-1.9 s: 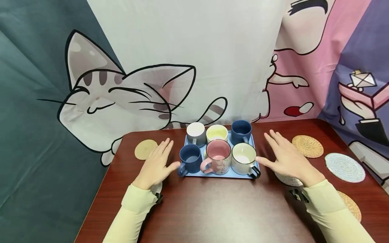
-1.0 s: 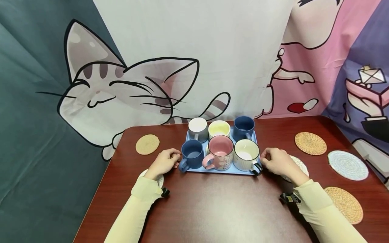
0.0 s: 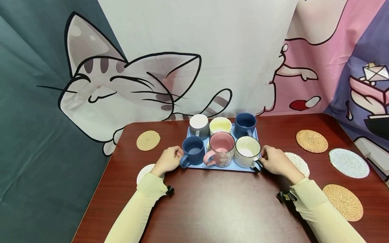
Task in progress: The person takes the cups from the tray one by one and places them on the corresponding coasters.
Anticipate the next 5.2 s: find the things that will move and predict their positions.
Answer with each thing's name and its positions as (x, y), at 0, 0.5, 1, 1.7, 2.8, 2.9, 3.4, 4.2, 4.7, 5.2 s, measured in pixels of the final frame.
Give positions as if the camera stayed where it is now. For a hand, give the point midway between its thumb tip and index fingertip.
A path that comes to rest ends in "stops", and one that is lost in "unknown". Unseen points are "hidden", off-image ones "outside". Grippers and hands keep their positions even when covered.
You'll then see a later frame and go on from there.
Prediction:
light blue tray with six mugs: (222, 148) (222, 149) (222, 152) (224, 162) (225, 169) stops
left hand: (181, 156) (180, 159) (180, 164) (180, 178) (178, 187) (179, 187) (179, 187) (182, 166) stops
right hand: (262, 158) (262, 159) (264, 162) (267, 173) (270, 184) (269, 184) (270, 185) (271, 185) stops

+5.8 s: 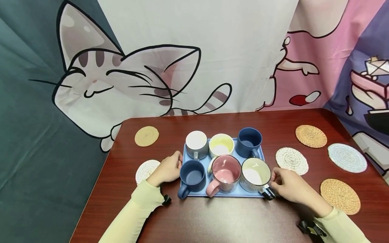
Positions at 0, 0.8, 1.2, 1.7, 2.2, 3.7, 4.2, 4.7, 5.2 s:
speckled white woven coaster: (292, 161) (292, 161) (291, 161) (291, 161) (288, 157) (257, 129) (249, 127) stops
right hand: (272, 184) (282, 166) (286, 164) (287, 164) (284, 160) (258, 134) (253, 132) stops

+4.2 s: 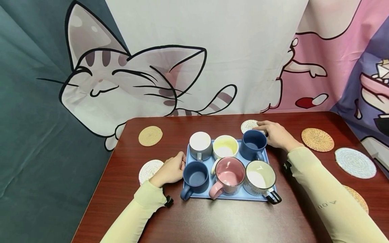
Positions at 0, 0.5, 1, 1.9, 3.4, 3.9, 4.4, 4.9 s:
orange woven straw coaster: (317, 140) (317, 140) (317, 140) (317, 140) (313, 140) (301, 137) (288, 133) (279, 132)
right hand: (258, 134) (256, 134) (256, 134) (275, 134) (308, 142) (296, 140) (285, 136) (276, 134)

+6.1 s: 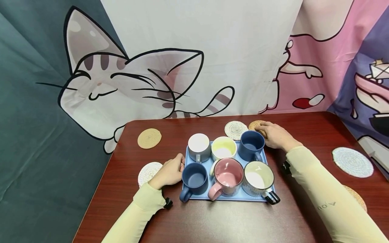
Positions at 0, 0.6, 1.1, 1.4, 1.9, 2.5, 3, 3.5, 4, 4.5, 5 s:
pale blue woven coaster: (353, 162) (353, 162) (353, 162) (353, 162) (353, 162) (352, 162) (352, 162) (348, 160) (330, 154) (313, 146) (299, 138)
right hand: (258, 134) (258, 135) (259, 134) (263, 134) (287, 139) (326, 152) (345, 160) (344, 161) (326, 156) (308, 148) (295, 141)

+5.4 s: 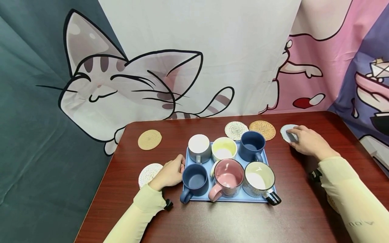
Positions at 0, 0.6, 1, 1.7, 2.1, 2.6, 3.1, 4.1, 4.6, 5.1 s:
tan woven straw coaster: (334, 202) (334, 202) (334, 202) (334, 202) (334, 202) (334, 202) (334, 202) (346, 202) (343, 200) (334, 192)
right hand: (291, 137) (287, 134) (286, 134) (286, 133) (286, 134) (296, 140) (311, 156) (337, 197) (342, 202) (325, 192)

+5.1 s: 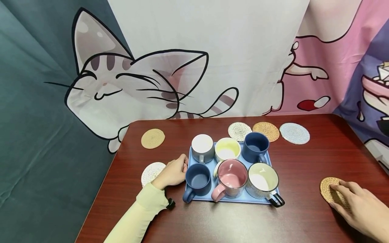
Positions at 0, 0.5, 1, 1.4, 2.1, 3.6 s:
tan woven straw coaster: (340, 194) (330, 185) (319, 173) (314, 169) (308, 163) (308, 163)
right hand: (330, 195) (321, 187) (313, 177) (308, 171) (303, 164) (274, 172)

